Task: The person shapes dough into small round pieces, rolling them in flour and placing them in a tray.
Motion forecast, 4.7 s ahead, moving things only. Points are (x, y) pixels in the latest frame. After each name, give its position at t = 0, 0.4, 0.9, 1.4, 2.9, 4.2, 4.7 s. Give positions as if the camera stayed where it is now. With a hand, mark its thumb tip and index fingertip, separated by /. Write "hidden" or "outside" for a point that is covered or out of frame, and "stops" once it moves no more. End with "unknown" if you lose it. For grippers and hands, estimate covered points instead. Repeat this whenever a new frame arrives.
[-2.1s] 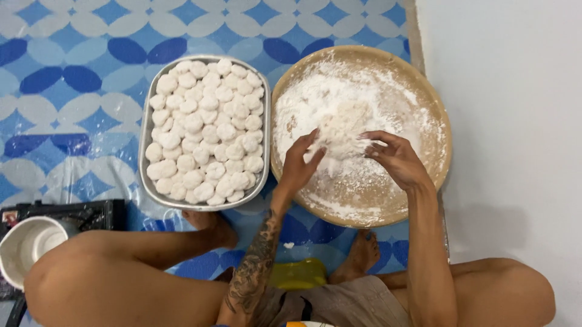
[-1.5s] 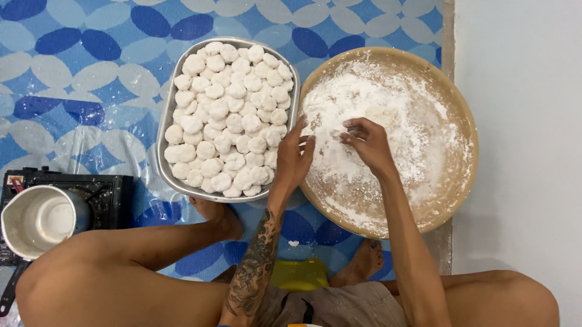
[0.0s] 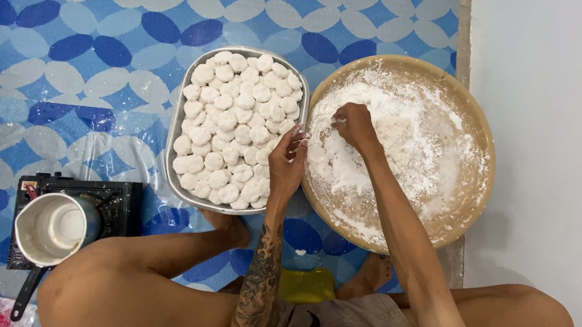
small flour-coated dough piece: (334, 121) (333, 133) (339, 125) (334, 126) (345, 138) (376, 166) (370, 174)
left hand: (304, 143)/(299, 124) (306, 142)/(301, 124) (305, 143)/(299, 124) (303, 142)/(298, 124) (336, 144)/(336, 123) (368, 179)/(375, 170) (368, 184)/(369, 168)
right hand: (335, 124)/(335, 118) (330, 142)/(334, 130) (339, 132)/(339, 122) (334, 130)/(337, 123) (356, 139)/(355, 130) (376, 171)/(378, 157) (369, 178)/(372, 164)

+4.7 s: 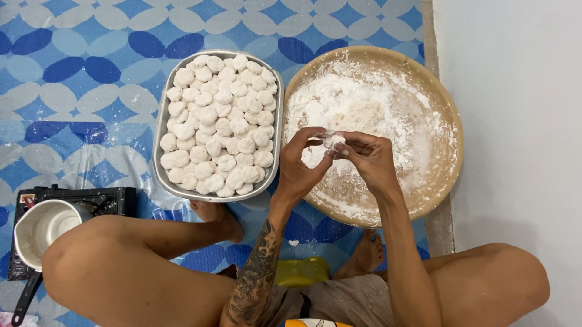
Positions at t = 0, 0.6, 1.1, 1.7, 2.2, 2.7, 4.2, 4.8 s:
right hand: (335, 147)/(337, 135) (335, 149)/(339, 136) (331, 154)/(337, 130) (343, 142)/(340, 128) (348, 145)/(345, 136) (338, 147)/(337, 139) (340, 146)/(347, 136) (336, 152)/(341, 133)

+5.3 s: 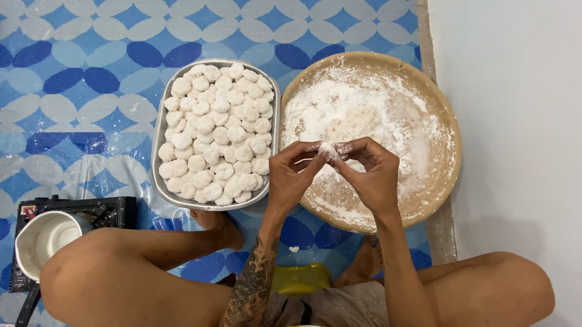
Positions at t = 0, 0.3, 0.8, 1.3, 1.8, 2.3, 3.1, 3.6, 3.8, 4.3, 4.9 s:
left hand: (327, 156)/(324, 145) (320, 152)/(319, 142) (325, 155)/(326, 147) (319, 155)/(319, 139) (321, 157)/(321, 148) (320, 159)/(317, 145) (320, 160)/(322, 147) (318, 151)/(319, 140) (318, 154)/(323, 145) (311, 149)/(322, 135) (310, 154)/(313, 141)
right hand: (328, 161)/(341, 148) (336, 154)/(331, 135) (336, 163)/(338, 145) (328, 153)/(324, 140) (328, 152)/(322, 143) (328, 155)/(317, 154) (333, 153)/(329, 142) (329, 159)/(332, 143) (330, 153)/(335, 140) (339, 150)/(340, 138) (325, 158)/(326, 134)

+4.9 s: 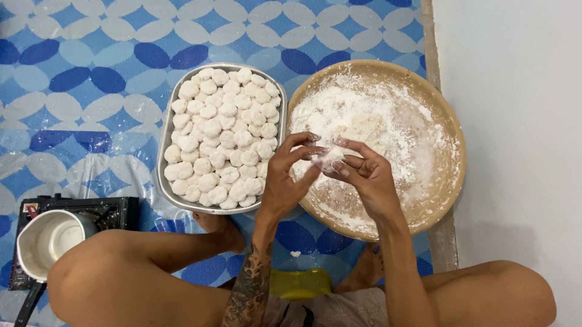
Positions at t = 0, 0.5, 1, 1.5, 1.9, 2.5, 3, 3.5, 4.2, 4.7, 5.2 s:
small flour-coated dough piece: (333, 157) (328, 155) (336, 155) (343, 153) (344, 157) (343, 163) (344, 163) (341, 158) (342, 153) (336, 151) (340, 148)
left hand: (320, 162)/(323, 149) (313, 156)/(319, 147) (326, 159)/(328, 147) (335, 156)/(330, 146) (340, 158)/(339, 150) (338, 168)/(338, 161) (337, 169)/(334, 165) (333, 157)/(337, 154) (336, 158)/(333, 149) (332, 153)/(331, 139) (330, 152)/(332, 145)
right hand: (334, 166)/(335, 142) (336, 167)/(341, 154) (340, 162)/(343, 149) (345, 162)/(355, 150) (352, 158)/(352, 149) (353, 160)/(349, 153) (352, 160)/(347, 154) (352, 157)/(344, 150) (346, 159)/(354, 150) (337, 161)/(346, 149) (339, 158)/(350, 144)

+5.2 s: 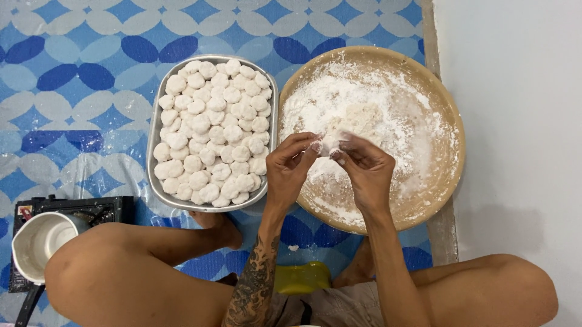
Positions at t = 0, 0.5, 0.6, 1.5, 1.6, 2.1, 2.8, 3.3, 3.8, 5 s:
small flour-coated dough piece: (330, 143) (333, 145) (330, 147) (333, 151) (336, 149) (333, 151) (327, 148) (322, 145) (322, 142) (349, 87)
left hand: (319, 147)/(321, 139) (326, 149)/(324, 143) (325, 150)/(321, 140) (326, 153)/(329, 144) (326, 156)/(332, 143) (327, 153)/(327, 140) (323, 151)/(320, 138) (314, 149)/(313, 138) (315, 146)/(311, 135) (315, 117)/(314, 104)
right hand: (330, 153)/(341, 138) (337, 151)/(348, 142) (334, 153)/(340, 143) (338, 149)/(342, 142) (342, 147)/(345, 139) (336, 155)/(342, 140) (327, 160)/(339, 138) (329, 155)/(334, 141) (324, 150)/(332, 139) (343, 95)/(346, 84)

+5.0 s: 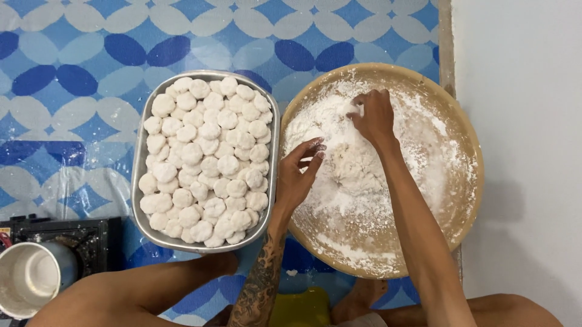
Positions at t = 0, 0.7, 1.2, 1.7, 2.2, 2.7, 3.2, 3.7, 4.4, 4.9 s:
small flour-coated dough piece: (358, 109) (360, 107) (341, 129) (338, 177) (336, 197) (342, 204) (338, 200) stops
left hand: (322, 155)/(321, 139) (320, 156)/(320, 140) (309, 154)/(310, 139) (330, 182)/(327, 175) (330, 205)/(328, 191) (335, 214)/(330, 204) (332, 205)/(327, 191) (329, 201)/(326, 193) (331, 203)/(327, 195) (331, 206)/(327, 196)
right hand: (351, 116)/(356, 105) (353, 111)/(360, 105) (335, 133)/(345, 121) (341, 181)/(350, 166) (341, 202)/(349, 189) (342, 207)/(355, 190) (343, 199)/(349, 190) (340, 198)/(349, 182) (343, 197)/(354, 184) (344, 198)/(353, 188)

